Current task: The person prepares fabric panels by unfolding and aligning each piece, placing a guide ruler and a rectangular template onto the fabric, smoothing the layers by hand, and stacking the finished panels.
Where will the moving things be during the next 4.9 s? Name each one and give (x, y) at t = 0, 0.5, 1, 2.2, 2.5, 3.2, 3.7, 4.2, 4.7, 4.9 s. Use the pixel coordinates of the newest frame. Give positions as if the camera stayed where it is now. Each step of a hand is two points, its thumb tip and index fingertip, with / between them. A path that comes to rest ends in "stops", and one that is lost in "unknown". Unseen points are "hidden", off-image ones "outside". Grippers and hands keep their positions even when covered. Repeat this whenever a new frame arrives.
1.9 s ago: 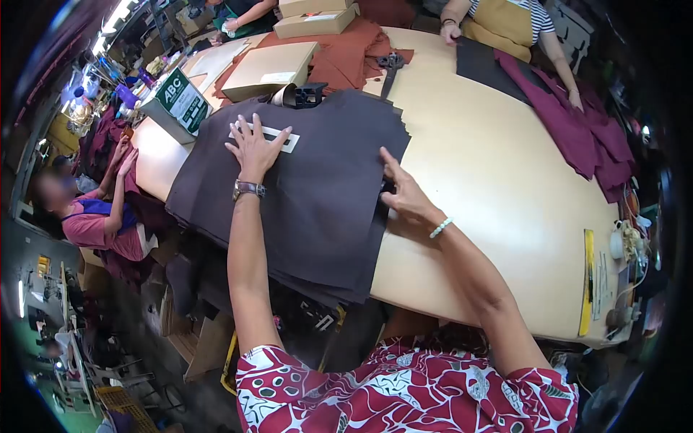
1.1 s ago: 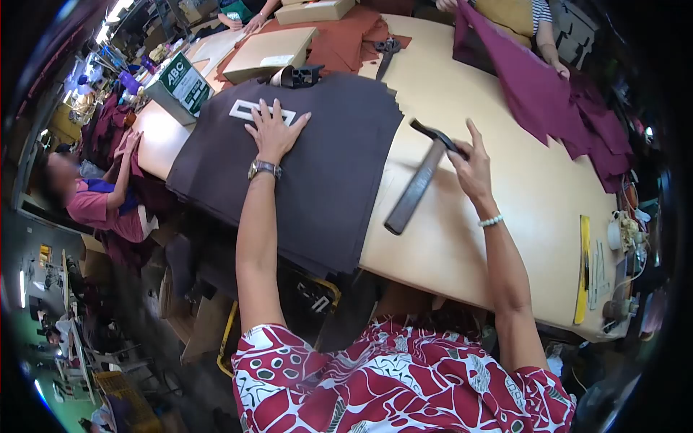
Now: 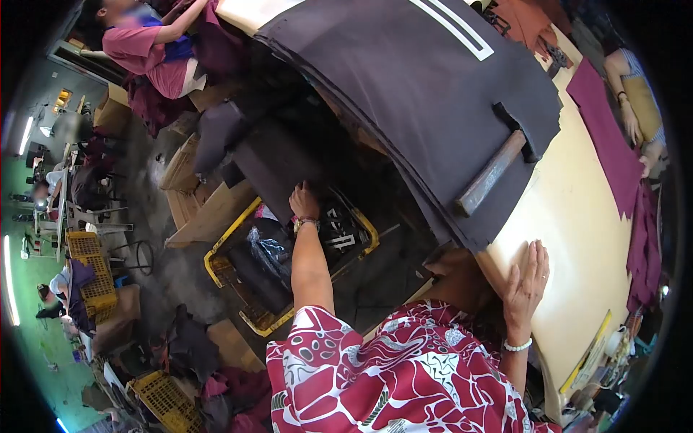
dark brown fabric panel: (271, 168) (275, 162) (273, 156) (558, 255) (639, 208) (567, 268) (574, 253) (564, 233) (582, 246) (572, 267)
left hand: (310, 191)/(305, 181) (298, 188)/(298, 183) (288, 180)/(288, 177) (595, 238)/(598, 225) unknown

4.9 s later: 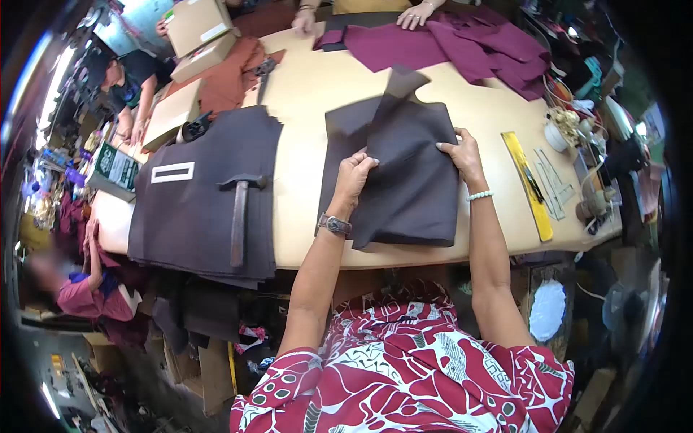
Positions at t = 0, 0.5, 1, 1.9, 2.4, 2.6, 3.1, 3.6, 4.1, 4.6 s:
dark brown fabric panel: (401, 173) (386, 176) (394, 178) (400, 189) (401, 175) (401, 171) (402, 168) (398, 178) (404, 177) (398, 175)
left hand: (374, 162)/(374, 167) (345, 150)/(342, 150) (365, 173)/(354, 151) (365, 190)/(360, 166) (371, 183)/(359, 159) (373, 180)/(361, 152) (367, 186)/(362, 161) (360, 193)/(357, 166) (374, 188)/(373, 168) (462, 226)/(447, 188)
right hand: (436, 143)/(447, 132) (428, 136)/(445, 122) (444, 167)/(459, 148) (444, 169)/(472, 147) (440, 135)/(457, 118) (442, 139)/(465, 119) (451, 182)/(458, 162) (445, 183)/(452, 166) (444, 185)/(451, 168) (464, 197)/(465, 177)

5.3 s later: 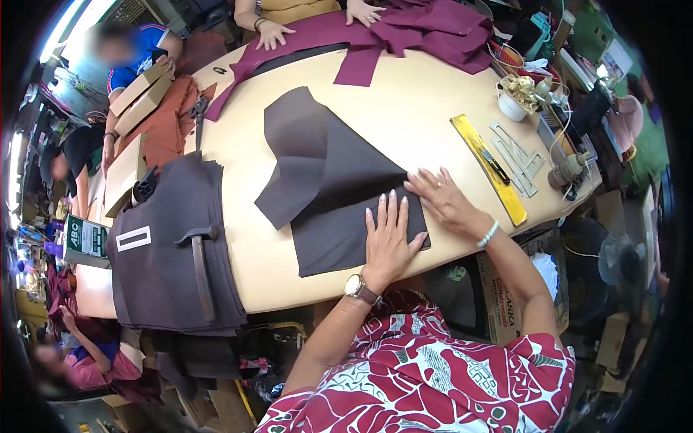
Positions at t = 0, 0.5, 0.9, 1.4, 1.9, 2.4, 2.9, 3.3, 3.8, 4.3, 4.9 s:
dark brown fabric panel: (341, 186) (345, 191) (351, 210) (363, 215) (360, 219) (352, 251) (351, 261) stops
black thread snips: (495, 167) (495, 167) (495, 167) (481, 162) (464, 157) (411, 171) (404, 178) (406, 180) (405, 180) (404, 183) (440, 177)
left hand: (423, 236)/(402, 199) (423, 238)/(403, 202) (429, 260)/(409, 238) (399, 149)/(393, 142) (393, 154)/(386, 141) (368, 164)/(372, 161) (373, 172)/(379, 171) (377, 174)/(382, 173) (377, 174)/(383, 172) (377, 176)/(383, 174) (374, 176)/(376, 174)
right hand: (424, 201)/(409, 177) (389, 132)/(383, 105) (399, 160)/(397, 125) (480, 153)/(490, 143) (468, 160)/(463, 150) (408, 171)/(408, 152) (402, 174)/(405, 150) (403, 176)/(408, 149) (404, 176)/(411, 146) (402, 179)/(409, 150) (437, 177)/(454, 156)

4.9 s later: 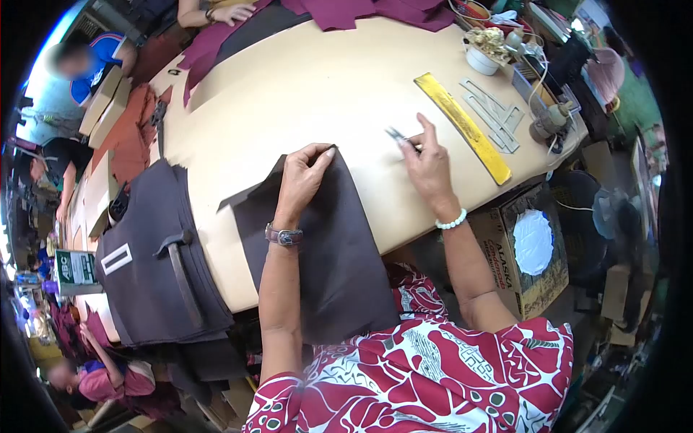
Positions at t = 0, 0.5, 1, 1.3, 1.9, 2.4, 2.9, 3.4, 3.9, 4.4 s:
dark brown fabric panel: (323, 249) (336, 225) (326, 209) (331, 207) (290, 228) (314, 213) (331, 219) (327, 218) (346, 209) (346, 209)
black thread snips: (407, 142) (462, 115) (464, 121) (464, 121) (464, 121) (464, 121) (464, 121) (464, 121) (464, 121) (468, 105)
left hand: (332, 151)/(334, 149) (341, 126)/(341, 117) (273, 222)/(249, 217) (277, 233)/(276, 233) (235, 247)/(234, 229) (225, 252)/(211, 230) (241, 277)/(223, 257) (257, 273)/(242, 255) (288, 242)/(257, 220) (286, 245)/(256, 224)
right hand: (402, 142)/(418, 117) (452, 110)/(463, 99) (351, 197)/(353, 169) (288, 230)/(290, 205) (341, 160)/(336, 153) (443, 157)/(431, 137) (458, 174)/(449, 156) (437, 179)/(440, 159) (451, 128)/(458, 112) (469, 106)/(478, 98)

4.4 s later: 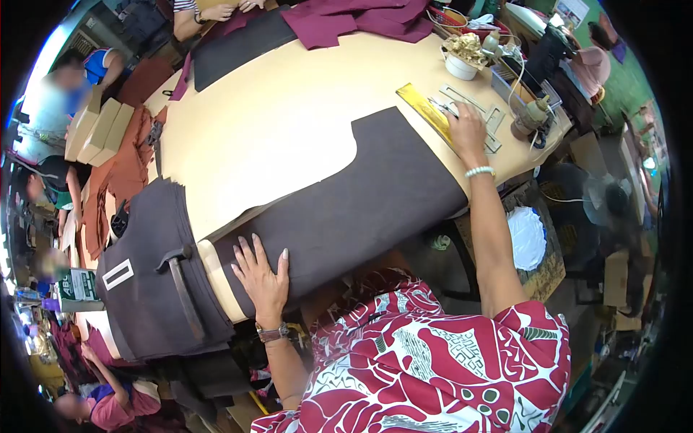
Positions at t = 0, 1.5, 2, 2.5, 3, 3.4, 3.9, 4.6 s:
dark brown fabric panel: (338, 214) (330, 231) (334, 231) stops
yellow guide ruler: (440, 124) (320, 213) (318, 207) (317, 207) (317, 207) (317, 206) (319, 204) (320, 198)
left hand: (283, 253)/(254, 235) (256, 253)/(238, 239) (274, 252)/(251, 237) (274, 256)/(245, 242) (276, 258)/(250, 243) (276, 257)/(250, 243) (277, 251)/(259, 238) (277, 251)/(263, 236)
right hand: (448, 111)/(456, 103) (394, 185)/(400, 164) (396, 172)/(396, 156) (390, 156)/(396, 149) (209, 238)/(190, 227) (359, 174)/(358, 150) (390, 174)/(390, 154) (395, 171)/(395, 155)

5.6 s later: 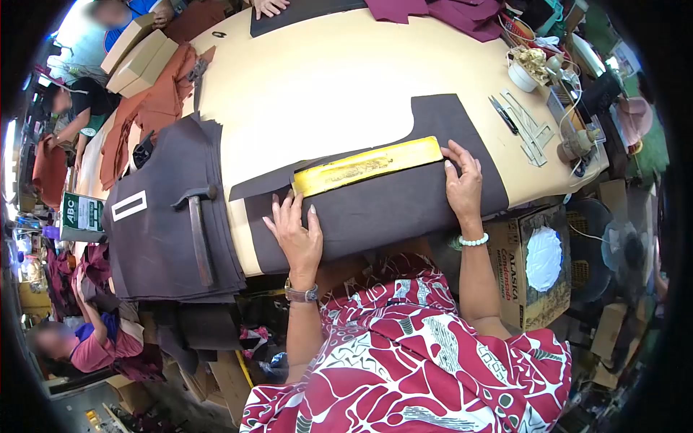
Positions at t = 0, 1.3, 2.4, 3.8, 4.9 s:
black thread snips: (505, 116) (505, 116) (505, 116) (504, 114) (483, 123)
left hand: (310, 210)/(300, 193) (311, 210)/(299, 194) (312, 210)/(301, 194) (318, 199)/(316, 181) (314, 198)/(316, 181)
right hand: (449, 163)/(449, 144) (448, 164)/(448, 144) (444, 164)/(441, 147) (508, 125)/(514, 123) (542, 163)/(545, 154)

